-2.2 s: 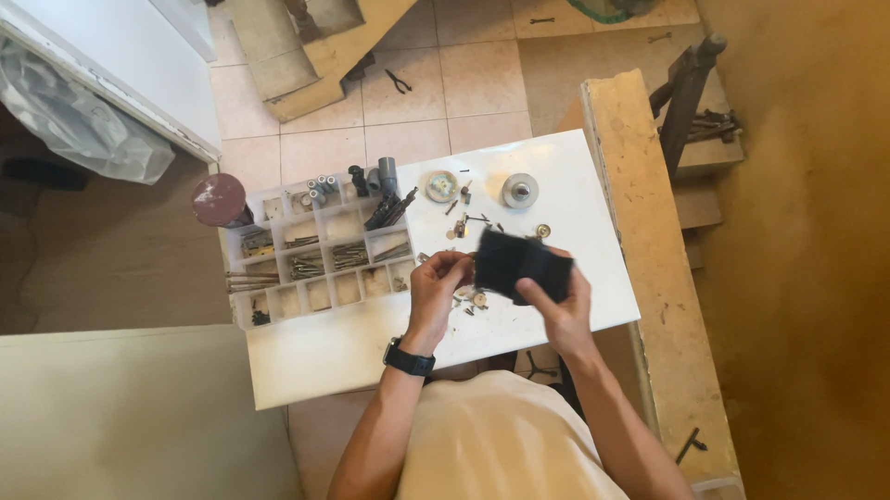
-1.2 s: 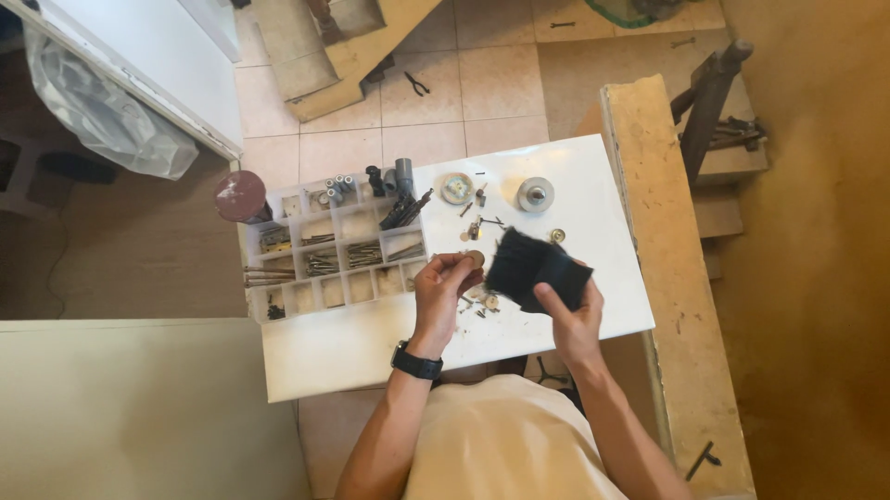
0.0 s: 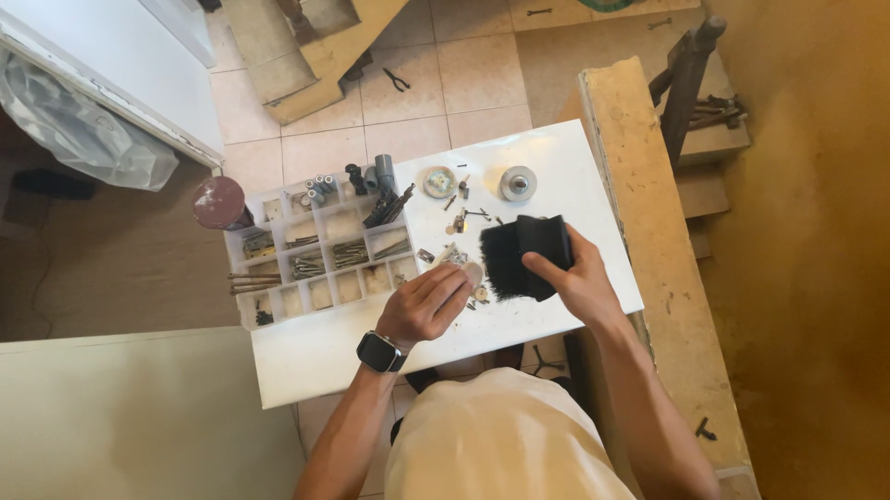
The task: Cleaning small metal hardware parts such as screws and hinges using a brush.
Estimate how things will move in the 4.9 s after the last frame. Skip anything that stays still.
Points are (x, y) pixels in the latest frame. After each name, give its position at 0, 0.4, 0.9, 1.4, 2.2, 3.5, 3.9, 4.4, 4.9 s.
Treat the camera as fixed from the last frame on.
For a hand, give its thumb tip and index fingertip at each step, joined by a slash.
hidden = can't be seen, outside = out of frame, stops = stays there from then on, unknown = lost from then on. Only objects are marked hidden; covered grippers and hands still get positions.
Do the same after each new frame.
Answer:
black hand brush: (526, 257) (532, 253) (504, 256) (517, 241) (418, 257) (432, 255) (435, 256) (476, 255) (535, 262)
small brown disc: (473, 274) (464, 265) (463, 260) (463, 257) (396, 273) (307, 200) stops
left hand: (461, 290)/(468, 282) (458, 279)/(454, 272) (458, 256)/(459, 250) (456, 263)/(459, 257) (386, 285)/(384, 282) (291, 200)/(286, 198) (293, 201)/(290, 197) (362, 227)/(369, 240) (425, 255)/(424, 249)
right hand: (527, 258)/(533, 238) (530, 256)/(539, 237) (500, 271)/(518, 243) (508, 254)/(532, 225) (417, 272)/(426, 240) (429, 264)/(444, 247) (431, 264)/(447, 248) (472, 265)/(491, 252) (533, 267)/(548, 257)

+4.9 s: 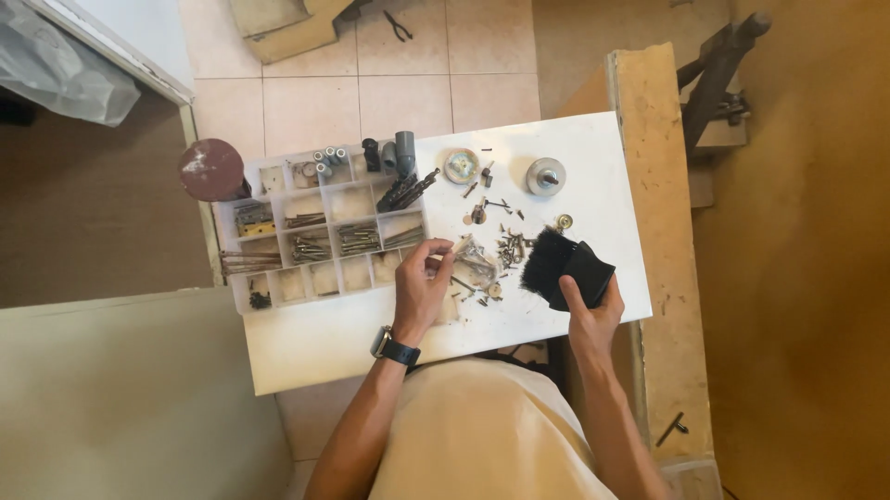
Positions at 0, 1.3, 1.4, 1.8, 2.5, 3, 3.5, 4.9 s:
black hand brush: (566, 271) (602, 251) (602, 251) (599, 255) (579, 280) (557, 278) (574, 274) (580, 277)
small dark brown metal disc: (478, 214) (482, 217) (482, 218) (491, 238) (480, 250) (490, 257) (501, 266) (493, 261)
left hand: (451, 255)/(450, 247) (498, 214)/(486, 207) (502, 216)/(487, 211) (504, 238)/(497, 236) (475, 248)/(476, 247) (509, 274)/(508, 261) (495, 268)/(495, 256) (491, 260)/(488, 258)
right hand: (565, 277)/(579, 266) (602, 257)/(611, 251) (603, 257)/(612, 250) (600, 261)/(609, 250) (577, 286)/(586, 274) (553, 288)/(571, 273) (562, 286)/(589, 258) (572, 295)/(597, 267)

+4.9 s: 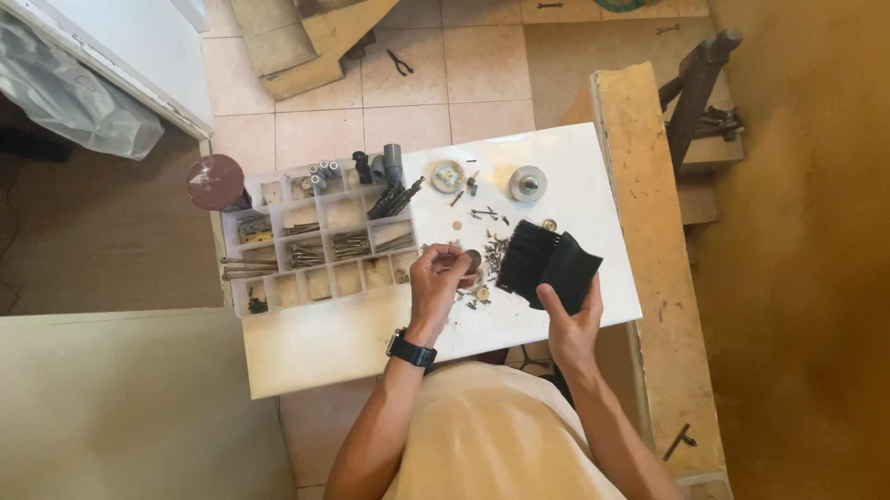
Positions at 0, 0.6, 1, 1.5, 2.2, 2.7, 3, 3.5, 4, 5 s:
black hand brush: (548, 268) (496, 275) (494, 276) (498, 276) (520, 276) (487, 282) (512, 280) (501, 284) (487, 290) (495, 276)
small dark brown metal disc: (471, 260) hidden hidden hidden (464, 252) (458, 251) (455, 250) (460, 254) stops
left hand: (467, 257)/(464, 255) (465, 257)/(464, 254) (461, 257)/(459, 250) (455, 252)/(455, 244) (460, 260)/(461, 251) (459, 261)/(455, 252) (449, 255)/(446, 247) (454, 257)/(453, 252) (448, 258)/(447, 252) (447, 260)/(449, 255)
right hand: (541, 285)/(564, 258) (494, 297)/(509, 257) (493, 299)/(505, 256) (505, 302)/(509, 260) (513, 296)/(530, 255) (490, 303)/(494, 262) (510, 301)/(519, 258) (497, 305)/(512, 260) (490, 320)/(486, 274) (499, 293)/(506, 269)

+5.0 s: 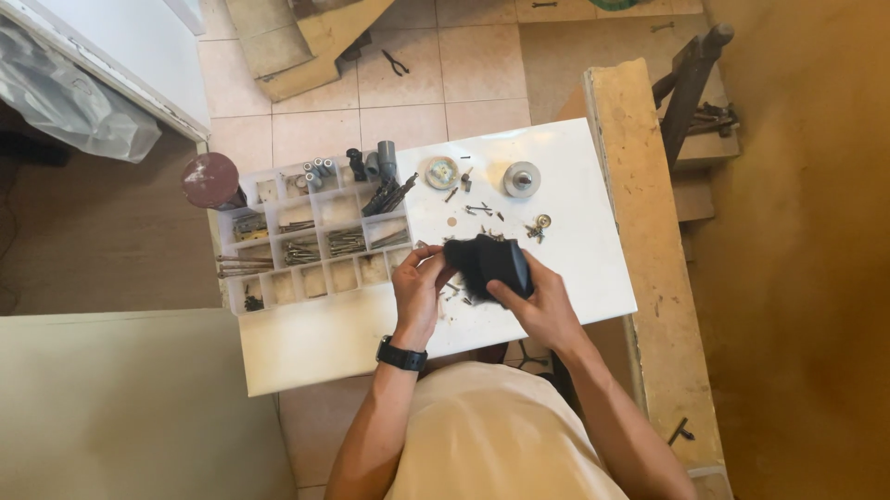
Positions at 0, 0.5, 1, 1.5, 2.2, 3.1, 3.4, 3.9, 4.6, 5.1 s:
black hand brush: (488, 268) (515, 250) (504, 259) (502, 268) (536, 255) (504, 247) (495, 249) (485, 249) (469, 264) (467, 264)
small dark brown metal disc: (457, 250) (460, 252) (457, 250) (461, 249) (466, 246) (468, 246) (434, 237) (324, 209) (300, 178) (304, 179)
left hand: (441, 254)/(443, 249) (448, 257)/(449, 251) (457, 265)/(455, 249) (462, 260)/(463, 255) (466, 249)/(463, 248) (464, 251)/(460, 253) (422, 241)/(418, 241) (305, 211)/(302, 210) (276, 178)/(272, 174) (283, 178)/(282, 173)
right hand: (492, 285)/(499, 262) (508, 272)/(526, 229) (498, 281)/(513, 239) (496, 292)/(515, 247) (532, 276)/(549, 235) (505, 268)/(511, 226) (494, 267)/(499, 229) (481, 266)/(494, 236) (464, 282)/(479, 250) (461, 281)/(476, 252)

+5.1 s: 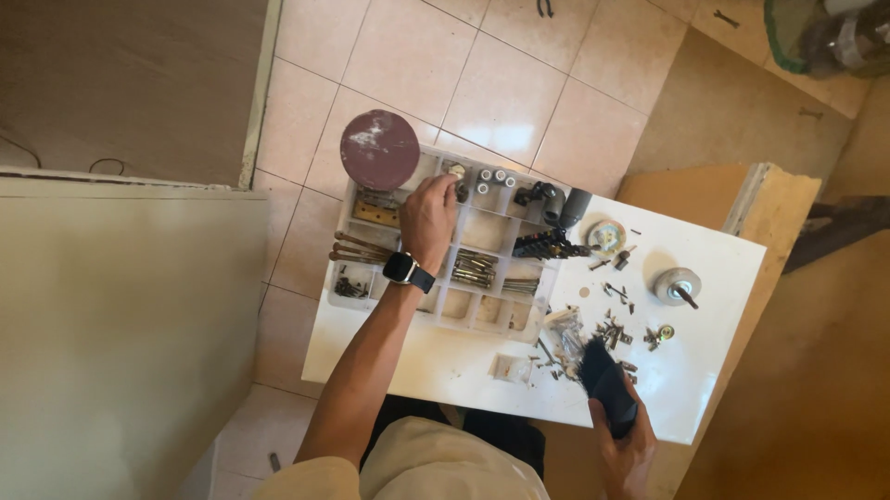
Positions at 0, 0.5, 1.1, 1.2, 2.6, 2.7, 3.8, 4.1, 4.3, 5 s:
black hand brush: (608, 386) (636, 397) (742, 448) (752, 453) (767, 447) (786, 456) (755, 484) (750, 481) (722, 478) (710, 479)
round brass fitting: (666, 332) (666, 332) (666, 332) (666, 332) (683, 347) (689, 361) (628, 382) (626, 388) (624, 386) (618, 378)
left hand: (452, 184)/(453, 175) (475, 235)/(457, 244) (588, 387)/(581, 378) (582, 383)/(565, 383) (712, 366)/(713, 349) (711, 382)/(712, 365) (635, 409)/(649, 391) (633, 413)/(647, 394) (631, 411)/(644, 394) (627, 405)/(639, 387)
right hand: (594, 402)/(623, 377) (621, 409)/(656, 394) (724, 459)/(763, 449) (732, 462)/(770, 454) (753, 459)/(783, 442) (771, 467)/(807, 451) (737, 499)/(778, 472) (734, 494)/(773, 469) (711, 494)/(745, 466) (693, 494)/(735, 470)

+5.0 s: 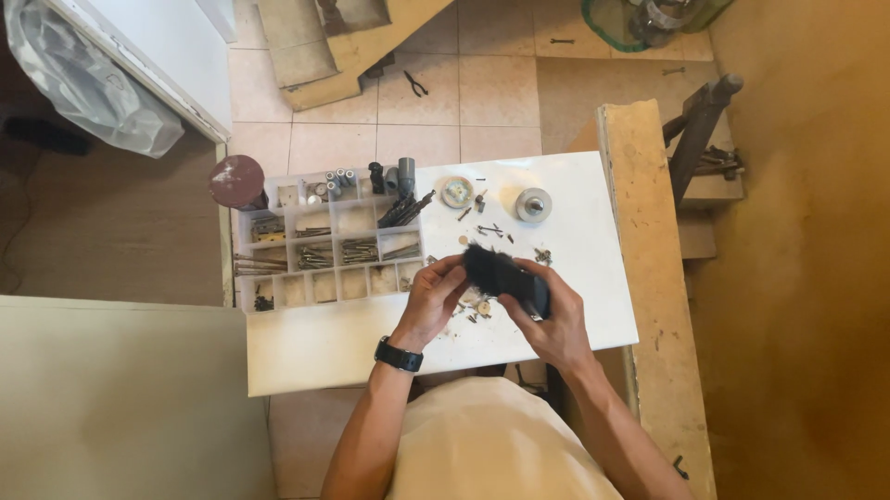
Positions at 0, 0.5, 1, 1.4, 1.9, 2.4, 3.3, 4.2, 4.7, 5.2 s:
black hand brush: (506, 279) (509, 283) (537, 274) (521, 280) (503, 283) (522, 282) (536, 300) (491, 264) (479, 261) (497, 262)
round brass fitting: (466, 266) (461, 263) (459, 269) (472, 265) (460, 255) (462, 268) (476, 284) (452, 253) (434, 230) (436, 228)
left hand: (462, 274)/(472, 259) (452, 268)/(462, 253) (463, 276)/(459, 260) (477, 278)/(473, 252) (466, 269)/(463, 240) (459, 266)/(462, 255) (480, 290)/(472, 281) (453, 246)/(449, 237) (435, 236)/(430, 220) (432, 226)/(429, 217)
right hand: (502, 298)/(519, 263) (503, 302)/(519, 267) (531, 290)/(550, 270) (514, 299)/(531, 263) (504, 307)/(513, 269) (515, 298)/(528, 267) (532, 306)/(543, 299) (493, 284)/(505, 252) (484, 284)/(492, 252) (497, 279)/(506, 246)

